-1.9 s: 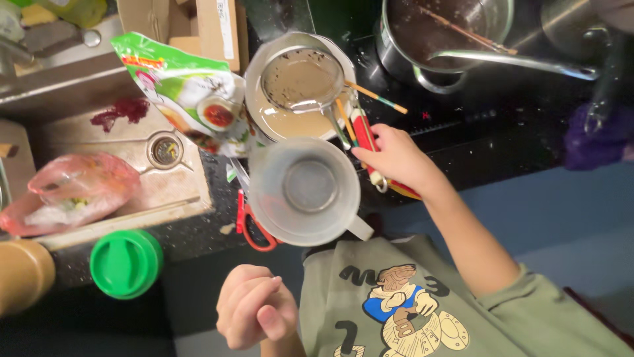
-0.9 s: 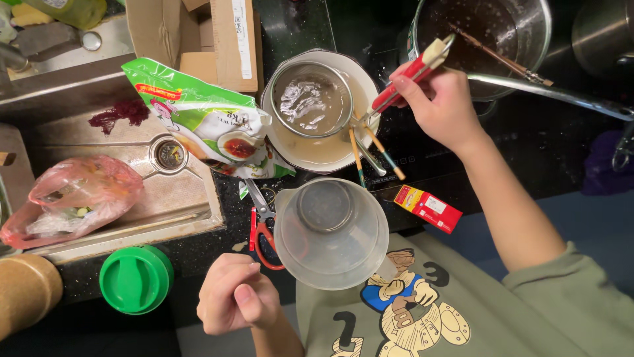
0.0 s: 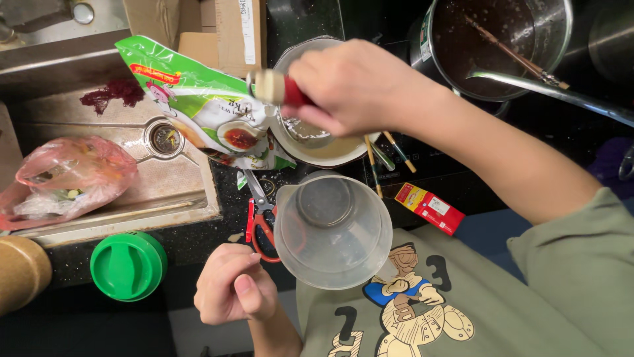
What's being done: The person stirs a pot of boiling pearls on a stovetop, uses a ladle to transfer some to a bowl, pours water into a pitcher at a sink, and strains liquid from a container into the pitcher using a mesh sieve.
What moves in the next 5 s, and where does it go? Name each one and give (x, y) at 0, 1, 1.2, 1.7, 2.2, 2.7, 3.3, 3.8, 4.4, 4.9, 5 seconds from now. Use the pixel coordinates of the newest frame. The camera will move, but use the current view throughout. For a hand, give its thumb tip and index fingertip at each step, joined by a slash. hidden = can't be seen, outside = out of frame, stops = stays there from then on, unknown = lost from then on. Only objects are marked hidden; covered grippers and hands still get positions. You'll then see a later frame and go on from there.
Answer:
mesh sieve with red handle: (300, 117) (322, 110) (321, 108) (319, 96) (315, 93) (317, 91) (314, 93) (313, 85) (313, 90) stops
left hand: (245, 273)/(247, 253) (241, 261)/(246, 245) (240, 261)/(245, 247) (238, 266)/(241, 250) (238, 265)/(242, 249) (237, 266)/(240, 248) (238, 263)/(241, 245) (233, 262)/(238, 243) (225, 268)/(231, 245) (230, 270)/(233, 246) (230, 267)/(234, 244)
right hand: (294, 118)/(313, 88) (409, 159)/(383, 142) (422, 184)/(400, 144) (402, 138)/(400, 107) (404, 144)/(403, 110) (403, 146)/(400, 112) (397, 153)/(396, 122) (398, 150)/(400, 114) (397, 146)/(406, 129) (392, 138)/(401, 125) (392, 137)/(403, 125)

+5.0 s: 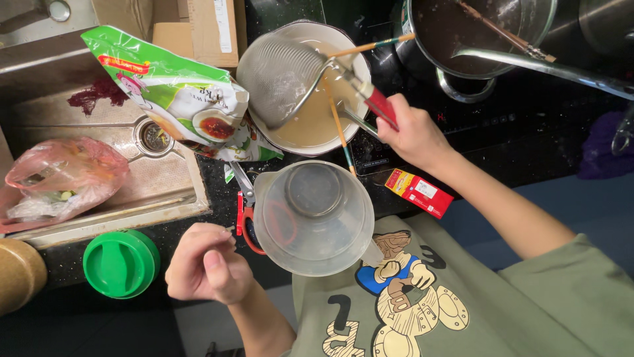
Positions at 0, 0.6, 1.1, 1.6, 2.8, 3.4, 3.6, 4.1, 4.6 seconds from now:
mesh sieve with red handle: (291, 77) (288, 65) (293, 70) (294, 54) (300, 64) (297, 65) (306, 59) (320, 60) (295, 73)
right hand: (377, 120)/(387, 108) (375, 111)/(382, 101) (379, 114)/(386, 104) (380, 109)/(389, 97) (383, 122)/(392, 107) (381, 126)/(390, 105) (391, 127)/(397, 110) (413, 135)/(411, 142) (372, 134)/(376, 119)

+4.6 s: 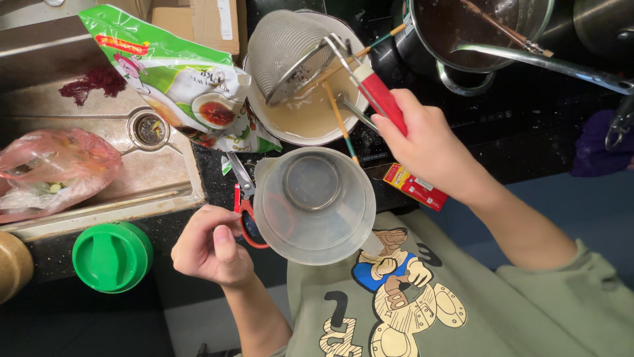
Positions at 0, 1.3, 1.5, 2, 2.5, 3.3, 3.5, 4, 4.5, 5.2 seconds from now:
mesh sieve with red handle: (301, 58) (305, 78) (298, 86) (303, 77) (306, 92) (310, 70) (324, 63) (321, 83) (330, 63) (335, 75)
left hand: (224, 225)/(230, 213) (222, 221)/(229, 211) (221, 223)/(226, 212) (219, 223)/(225, 213) (223, 220)/(230, 210) (223, 220)/(229, 211) (222, 221)/(229, 210) (230, 233)/(237, 222) (257, 267)/(261, 253) (284, 274)/(285, 261)
right hand: (377, 121)/(382, 106) (392, 137)/(396, 120) (382, 145)/(387, 126) (389, 145)/(394, 126) (397, 154)/(399, 136) (395, 152)/(405, 128) (409, 150)/(417, 130) (410, 160)/(417, 142) (416, 157)/(417, 149) (418, 161)/(422, 144)

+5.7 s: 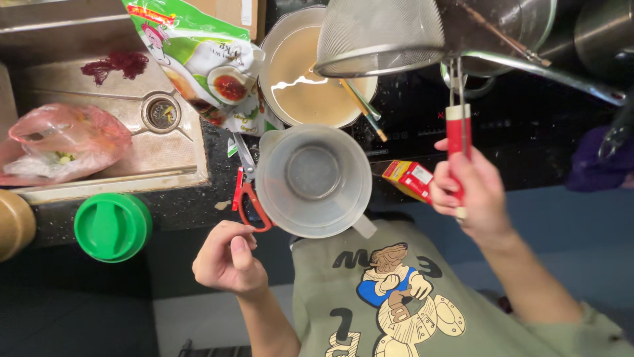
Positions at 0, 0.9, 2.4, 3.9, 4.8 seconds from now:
mesh sieve with red handle: (388, 38) (333, 171) (282, 177) (304, 148) (304, 148)
translucent plastic pitcher: (313, 180) (313, 180) (288, 177) (316, 153) (316, 153)
long metal ladle: (535, 69) (535, 69) (535, 69) (548, 70) (523, 69)
left hand: (240, 236)/(247, 227) (381, 277)/(387, 254) (232, 243)/(221, 227) (495, 182)/(492, 178) (509, 152)/(525, 126)
right hand: (460, 159)/(441, 151) (453, 272)/(419, 293) (331, 205)/(341, 151) (540, 97)/(542, 89) (492, 85)/(502, 66)

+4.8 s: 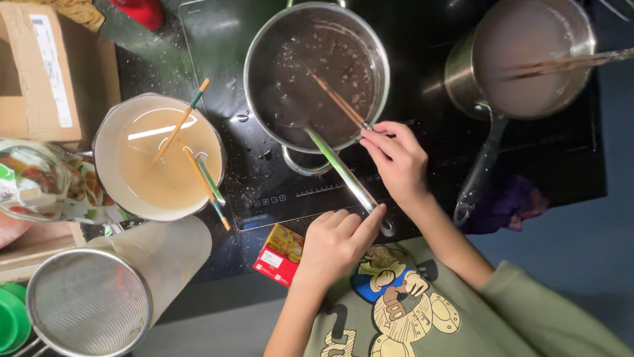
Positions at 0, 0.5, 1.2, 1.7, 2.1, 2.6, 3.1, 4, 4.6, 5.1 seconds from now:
long metal ladle: (342, 171) (312, 147) (260, 157) (256, 160) (250, 177) (263, 185) (273, 175) (273, 175) (273, 179) (266, 181)
pair of brown wooden chopsticks: (343, 104) (343, 93) (398, 99) (421, 121) (420, 131) (414, 124) (384, 113) (424, 119) (423, 125) (430, 125)
left hand: (372, 229)/(381, 205) (315, 211)/(313, 194) (262, 224)/(245, 219) (235, 224)/(234, 215) (245, 229)/(238, 217) (300, 228)/(281, 212) (301, 224)/(283, 209) (307, 224)/(287, 210) stops
right hand: (362, 143)/(365, 127) (344, 99)/(340, 93) (407, 103)/(398, 103) (475, 117)/(445, 130) (475, 127)/(444, 137) (438, 117)/(426, 127) (401, 118)/(393, 114) (462, 105)/(437, 120) (459, 112)/(438, 124) (478, 115)/(449, 125)

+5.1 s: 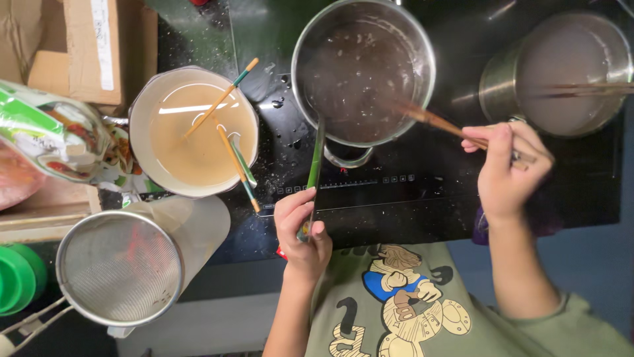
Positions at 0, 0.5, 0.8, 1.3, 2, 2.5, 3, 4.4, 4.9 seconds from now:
long metal ladle: (316, 167) (315, 174) (313, 174) (383, 161) (418, 112) (426, 130) (405, 156) (402, 186) (402, 186)
pair of brown wooden chopsticks: (461, 133) (294, 150) (257, 148) (241, 156) stops
left hand: (326, 219)/(307, 205) (328, 221)/(311, 206) (330, 222)/(310, 205) (417, 239)/(409, 205) (332, 209)/(325, 189) (332, 211)/(328, 194) stops
right hand: (509, 128)/(476, 136) (313, 160)/(311, 143) (314, 175)/(302, 133) (391, 173)/(391, 160) (456, 153)/(429, 147) (467, 149)/(451, 143) (446, 172)/(431, 175) (436, 223)/(423, 220) (439, 222)/(425, 220)

